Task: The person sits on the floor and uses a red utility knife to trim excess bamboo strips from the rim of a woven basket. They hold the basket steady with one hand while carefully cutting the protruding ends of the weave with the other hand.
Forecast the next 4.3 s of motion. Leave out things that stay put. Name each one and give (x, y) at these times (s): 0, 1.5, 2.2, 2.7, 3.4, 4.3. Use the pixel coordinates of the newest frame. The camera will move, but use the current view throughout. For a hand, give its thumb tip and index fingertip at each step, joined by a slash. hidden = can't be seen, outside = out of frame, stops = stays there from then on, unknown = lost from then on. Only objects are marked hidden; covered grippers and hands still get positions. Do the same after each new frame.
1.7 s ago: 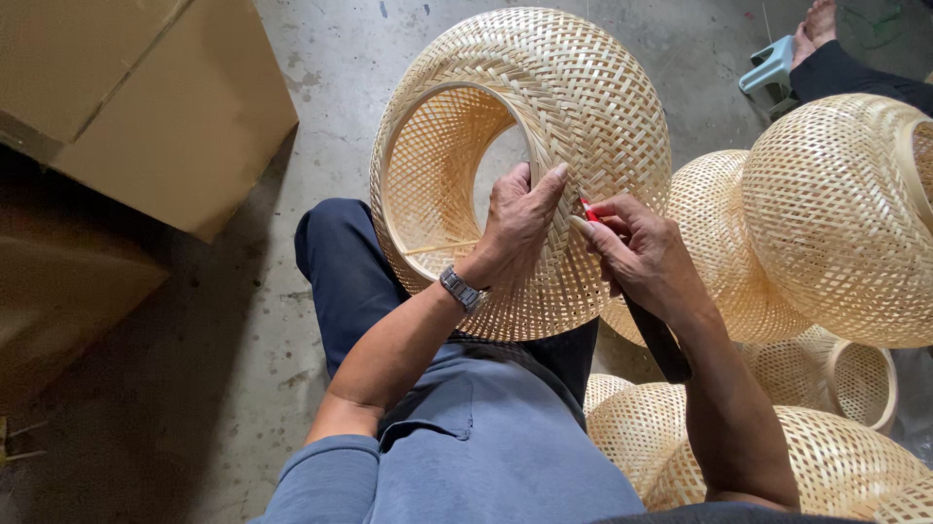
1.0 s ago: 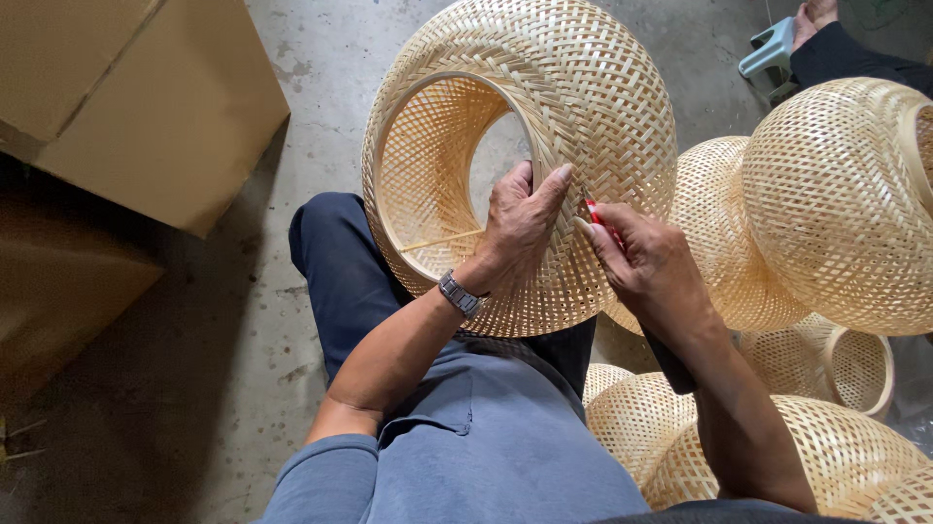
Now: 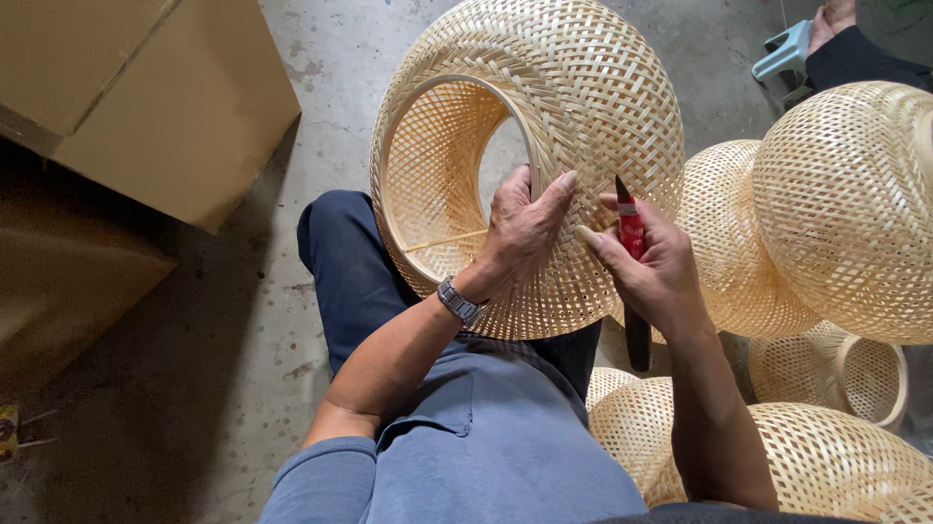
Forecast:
red knife with long dark handle: (633, 271) (634, 293) (622, 298) (626, 299) (640, 297) (647, 295)
left hand: (567, 177)/(569, 178) (570, 174)/(570, 177) (569, 177)/(574, 174) (573, 177)/(578, 174) (582, 187)/(576, 173) (528, 147)/(560, 157)
right hand: (589, 238)/(599, 204) (605, 248)/(609, 220) (585, 264)/(594, 219) (594, 256)/(596, 217) (626, 259)/(633, 218) (647, 254)/(642, 220)

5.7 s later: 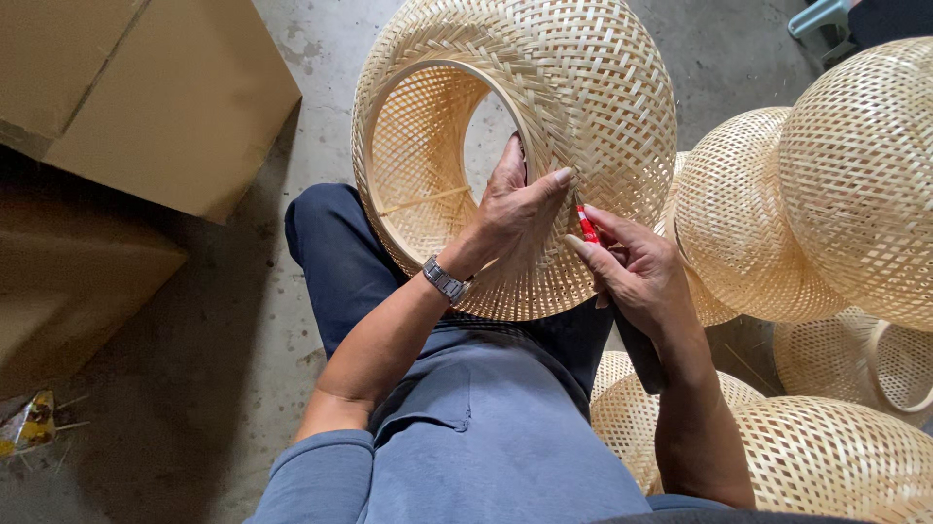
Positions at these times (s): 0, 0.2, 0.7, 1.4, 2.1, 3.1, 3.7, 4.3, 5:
left hand: (563, 172)/(559, 128) (564, 172)/(560, 129) (570, 171)/(566, 125) (564, 183)/(559, 131) (563, 186)/(558, 136) (557, 196)/(546, 141) (557, 191)/(550, 146) (558, 187)/(552, 142) (553, 188)/(541, 145)

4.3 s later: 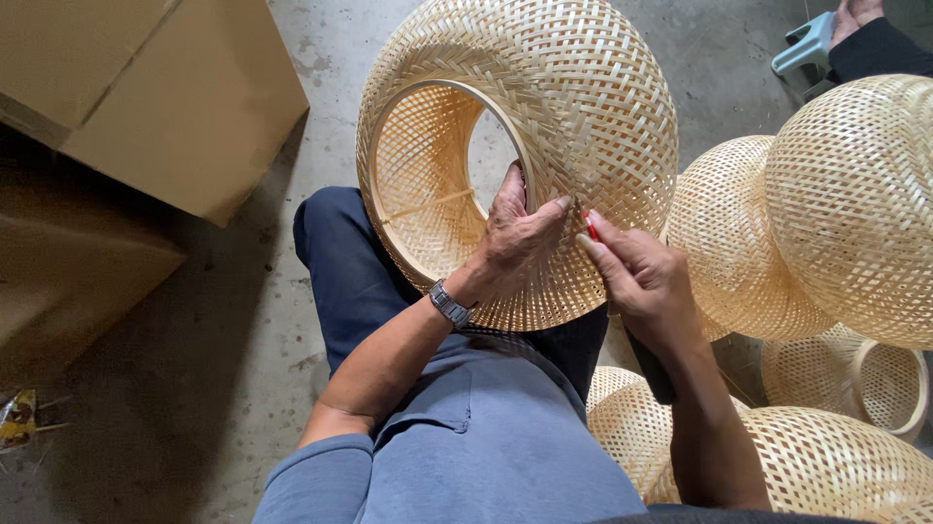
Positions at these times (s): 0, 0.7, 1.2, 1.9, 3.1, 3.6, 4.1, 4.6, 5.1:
red knife with long dark handle: (621, 298) (621, 299) (612, 280) (597, 280) (596, 272) (625, 287) (642, 290) (646, 281) (716, 239)
left hand: (565, 197)/(559, 154) (559, 198)/(549, 157) (560, 202)/(550, 161) (560, 207)/(549, 162) (559, 206)/(551, 159) (546, 192)/(544, 161) (558, 165)/(564, 144) (562, 172)/(570, 144) (557, 176)/(568, 155)
right hand: (591, 249)/(588, 222) (594, 256)/(600, 220) (575, 246)/(588, 207) (562, 245)/(572, 212) (565, 243)/(573, 211) (615, 225)/(613, 201) (627, 242)/(624, 212) (616, 239)/(620, 198) (609, 249)/(594, 180)

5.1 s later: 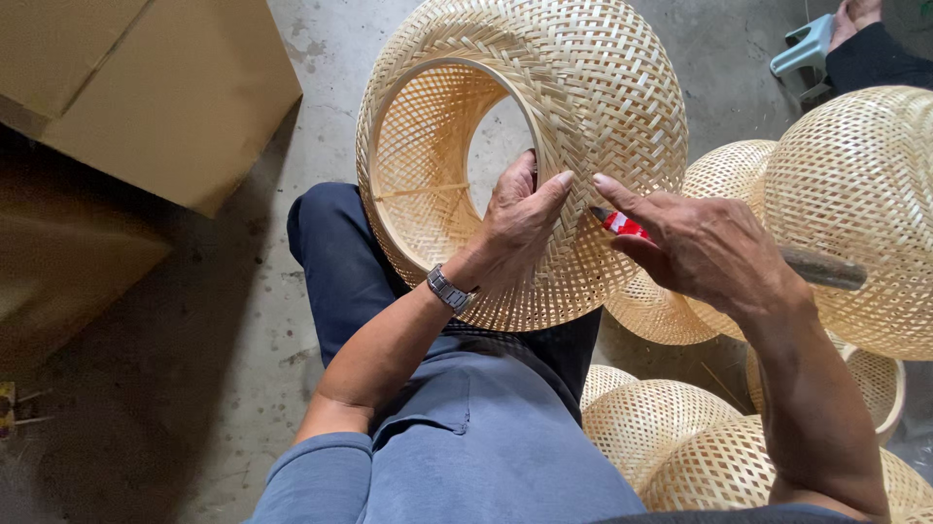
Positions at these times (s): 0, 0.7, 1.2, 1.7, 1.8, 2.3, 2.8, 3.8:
round woven bamboo basket: (520, 160) (520, 160) (526, 153) (524, 141) (527, 143) (538, 151) (531, 154) (521, 151)
red knife with long dark handle: (725, 245) (701, 252) (677, 279) (768, 213) (791, 204) (701, 281) (630, 306) (605, 295)
left hand: (565, 176)/(576, 154) (563, 178)/(573, 156) (570, 160)/(577, 139) (592, 125)/(589, 109) (590, 122)/(589, 115) (578, 167)/(591, 146) (576, 194)/(578, 166) (573, 197)/(577, 171)
right hand: (616, 251)/(602, 181) (604, 238)/(581, 200) (602, 233)/(595, 180) (770, 118)/(806, 78) (779, 139)/(809, 120) (690, 203)/(702, 178) (605, 252)/(614, 239) (579, 247)/(590, 232)

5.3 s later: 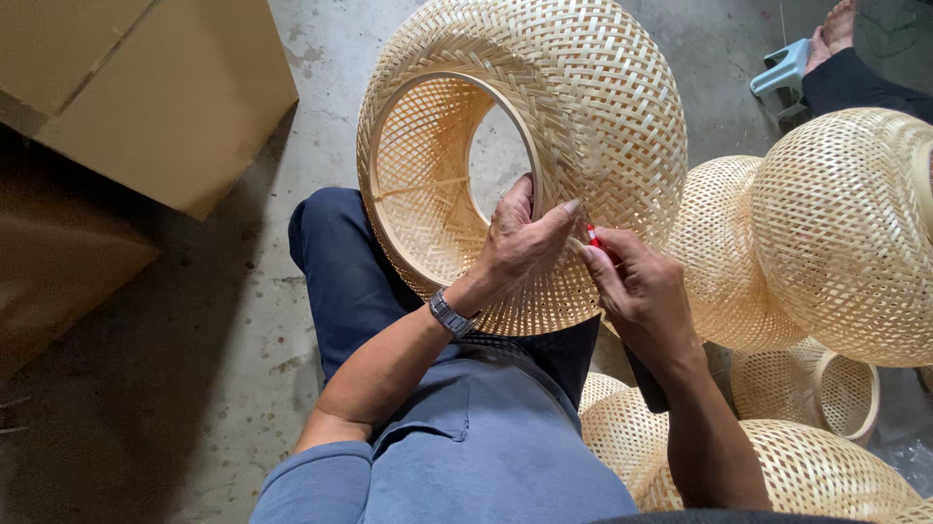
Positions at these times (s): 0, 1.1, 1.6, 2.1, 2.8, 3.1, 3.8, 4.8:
red knife with long dark handle: (620, 307) (620, 298) (631, 301) (621, 282) (630, 283) (656, 296) (633, 304) (626, 302)
left hand: (570, 203)/(573, 183) (571, 201)/(570, 189) (565, 201)/(568, 186) (563, 199)/(564, 172) (564, 176)/(569, 168) (572, 176)/(573, 144) (577, 192)/(581, 172) (572, 202)/(575, 183)
right hand: (586, 254)/(585, 238) (586, 238)/(585, 228) (601, 244)/(592, 235) (573, 251)/(588, 205) (587, 237)/(596, 202) (640, 235)/(626, 212) (598, 252)/(598, 223) (597, 245)/(595, 224)

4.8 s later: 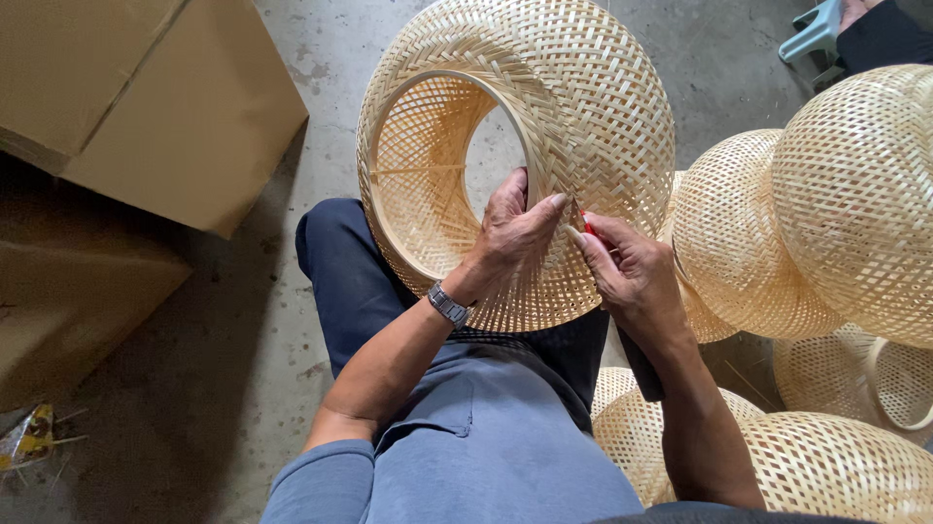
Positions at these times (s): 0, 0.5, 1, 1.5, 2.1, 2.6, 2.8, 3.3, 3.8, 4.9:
left hand: (557, 199)/(559, 179) (557, 201)/(553, 173) (560, 203)/(559, 180) (558, 199)/(560, 175) (543, 163)/(556, 163) (547, 172)/(557, 166) (545, 172)/(555, 163) (544, 176)/(554, 168) (538, 177)/(551, 173) (535, 172)/(552, 176)
right hand: (581, 240)/(579, 219) (585, 250)/(584, 227) (571, 247)/(581, 204) (570, 240)/(577, 208) (574, 250)/(578, 220) (564, 240)/(576, 230) (568, 238)/(575, 236) (559, 246)/(564, 236) (562, 252)/(578, 206) (554, 250)/(568, 204)

